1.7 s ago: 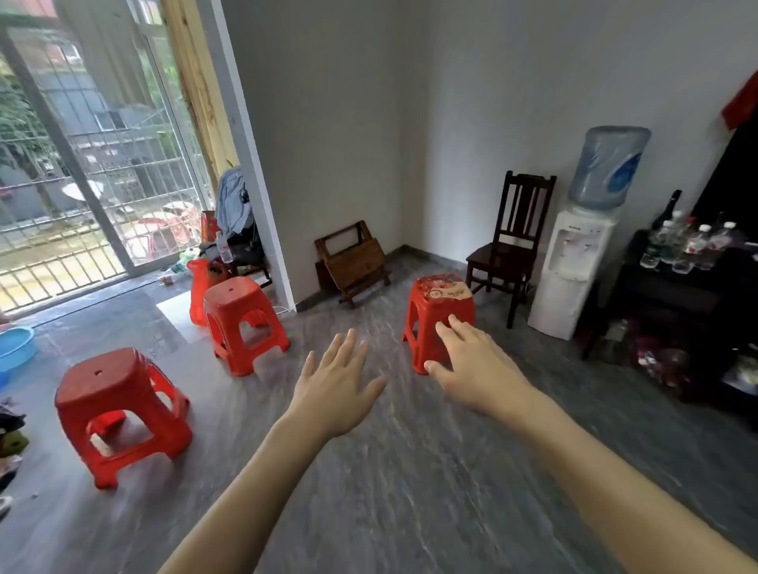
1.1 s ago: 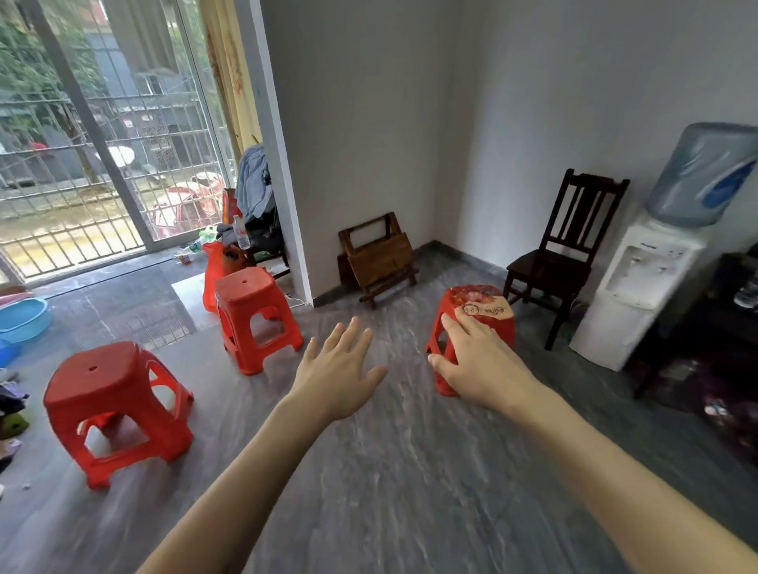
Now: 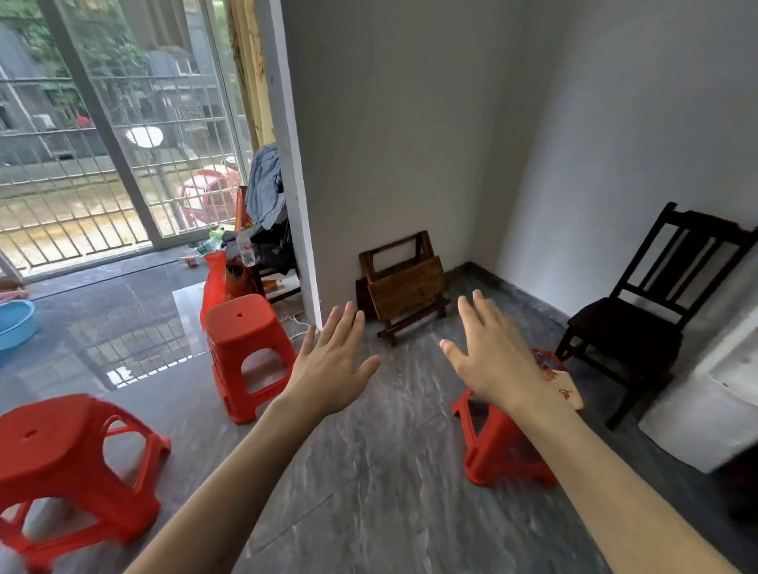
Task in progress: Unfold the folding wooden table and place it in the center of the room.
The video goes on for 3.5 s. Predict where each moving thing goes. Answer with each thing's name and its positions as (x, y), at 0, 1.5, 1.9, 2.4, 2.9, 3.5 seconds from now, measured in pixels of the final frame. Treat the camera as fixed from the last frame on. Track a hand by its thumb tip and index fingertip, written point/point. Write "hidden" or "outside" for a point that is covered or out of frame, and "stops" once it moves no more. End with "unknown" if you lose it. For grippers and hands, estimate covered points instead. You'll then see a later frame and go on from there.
left hand: (377, 352)/(359, 306) (390, 203)/(382, 190) (396, 192)/(389, 180) (400, 188)/(394, 180) (393, 194)/(389, 195) (393, 255)/(392, 249)
right hand: (443, 333)/(464, 289) (418, 201)/(428, 188) (424, 190)/(432, 180) (425, 187)/(431, 180) (413, 198)/(418, 194) (407, 246)/(411, 242)

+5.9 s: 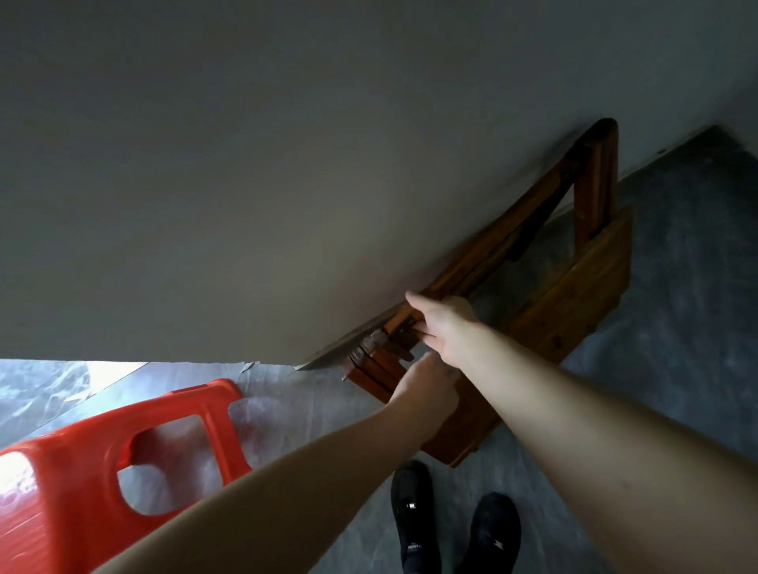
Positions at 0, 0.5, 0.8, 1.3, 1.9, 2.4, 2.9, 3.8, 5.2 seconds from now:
folding wooden table: (521, 302) (544, 338) (540, 339) (579, 353) (633, 363) (587, 408) (476, 477) outside outside
right hand: (403, 293)/(420, 305) (432, 372)/(447, 389) (464, 420)/(483, 441) (549, 465)/(557, 469) (627, 511)/(628, 519) outside outside outside outside

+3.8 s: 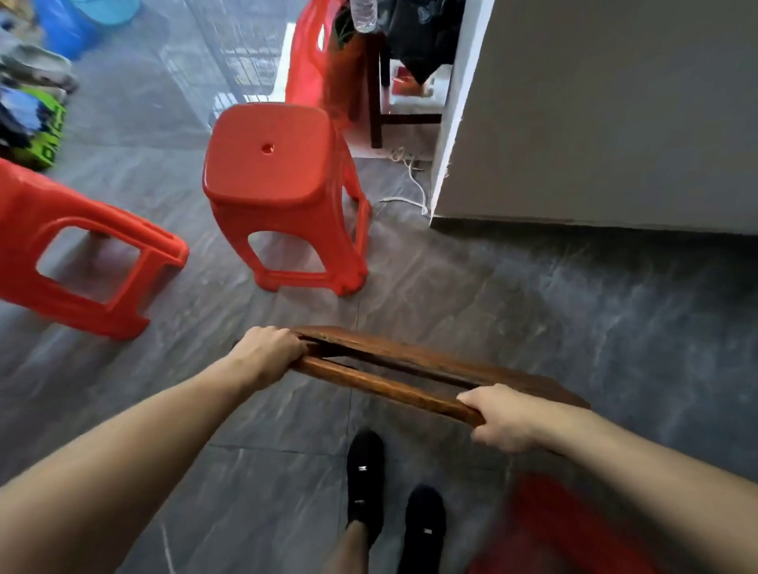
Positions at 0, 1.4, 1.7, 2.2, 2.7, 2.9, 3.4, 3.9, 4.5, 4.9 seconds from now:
folding wooden table: (397, 369) (348, 421) (341, 434) (343, 428) (354, 408) (365, 440) (372, 547) (381, 560) (412, 447) (389, 432)
left hand: (290, 356)/(297, 360) (210, 471)/(215, 441) (202, 487)/(215, 458) (204, 470)/(208, 444) (202, 463)/(213, 435) (209, 475)/(218, 445) (204, 486)/(199, 464) (196, 489)/(197, 469) (242, 566)/(219, 544) outside
right hand: (477, 432)/(471, 431) (205, 480)/(204, 445) (214, 483)/(228, 454) (274, 502)/(258, 498) (313, 444)/(303, 439) (316, 487)/(311, 481) outside outside (324, 550)/(378, 528) (342, 529)/(385, 512)

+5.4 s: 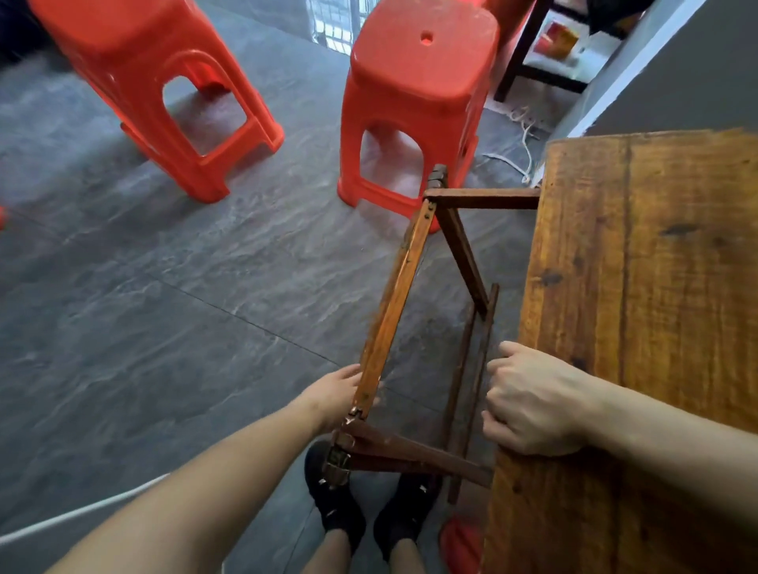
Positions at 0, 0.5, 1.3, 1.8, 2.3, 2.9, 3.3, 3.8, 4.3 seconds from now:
folding wooden table: (545, 320) (599, 342) (461, 337) (456, 344) (451, 352) (420, 353) (400, 340) (385, 325) (368, 309)
left hand: (347, 422)/(370, 401) (352, 394)/(342, 394) unknown
right hand: (475, 411)/(519, 413) (565, 444)/(613, 444) (574, 458)/(616, 461) unknown

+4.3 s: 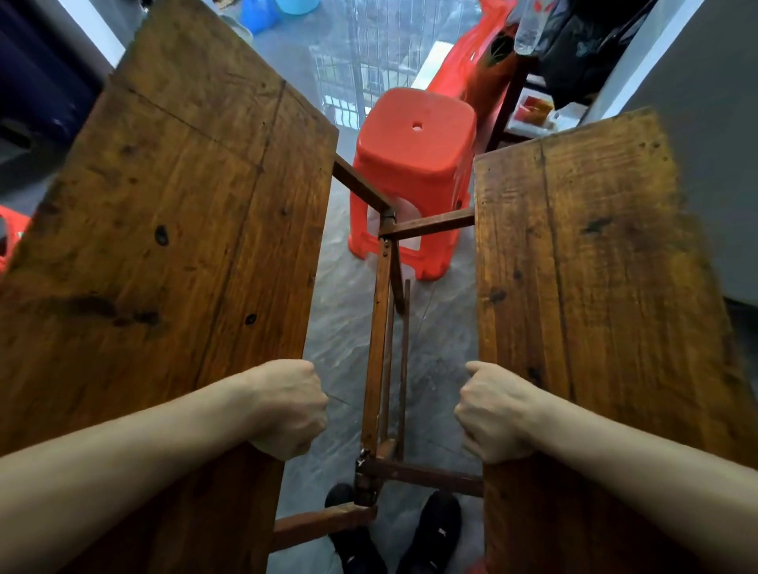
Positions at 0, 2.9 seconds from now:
folding wooden table: (377, 349) (244, 334)
right hand: (455, 435)/(485, 429) (385, 504)/(364, 467)

